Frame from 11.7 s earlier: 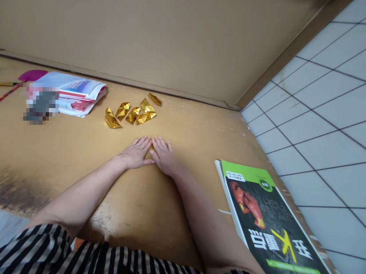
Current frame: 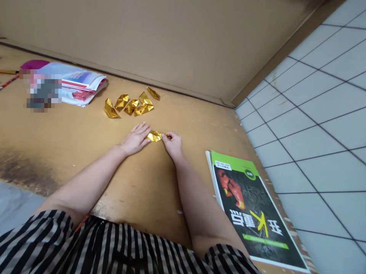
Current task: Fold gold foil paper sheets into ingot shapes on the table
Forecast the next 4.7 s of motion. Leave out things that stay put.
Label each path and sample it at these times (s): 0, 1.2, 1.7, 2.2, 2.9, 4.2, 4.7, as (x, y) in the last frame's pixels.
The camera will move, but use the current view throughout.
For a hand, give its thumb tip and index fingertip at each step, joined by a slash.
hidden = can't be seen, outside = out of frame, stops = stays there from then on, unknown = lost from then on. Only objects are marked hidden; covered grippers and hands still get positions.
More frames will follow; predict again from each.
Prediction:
left hand: (149, 139)/(151, 128) (150, 143)/(151, 135) (158, 147)/(157, 136) (148, 142)/(148, 132) (146, 139)/(148, 133) (146, 140)/(147, 136) (146, 140)/(147, 137)
right hand: (160, 134)/(160, 137) (158, 144)/(157, 134) (158, 144)/(156, 135) (148, 142)/(151, 131) (156, 141)/(154, 139) (155, 142)/(155, 143) (155, 143)/(154, 144)

